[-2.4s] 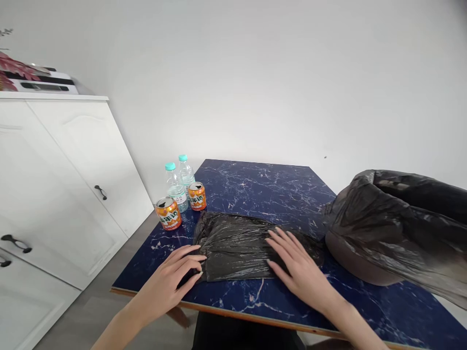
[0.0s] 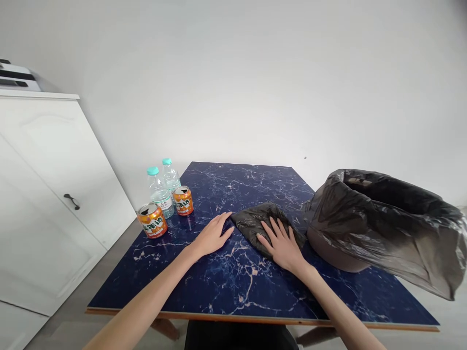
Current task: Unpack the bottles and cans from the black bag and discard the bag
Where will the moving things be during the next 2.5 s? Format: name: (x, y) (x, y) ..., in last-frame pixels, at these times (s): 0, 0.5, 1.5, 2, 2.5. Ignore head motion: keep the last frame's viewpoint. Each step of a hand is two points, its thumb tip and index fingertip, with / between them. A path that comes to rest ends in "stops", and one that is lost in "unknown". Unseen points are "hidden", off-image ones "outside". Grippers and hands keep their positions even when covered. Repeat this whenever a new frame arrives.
flat black plastic bag: (267, 226) (267, 210) (291, 195) stops
right hand: (260, 237)/(262, 221) (254, 226)/(259, 212) (270, 207)/(279, 199) (276, 204)/(283, 198) (269, 216)/(274, 208)

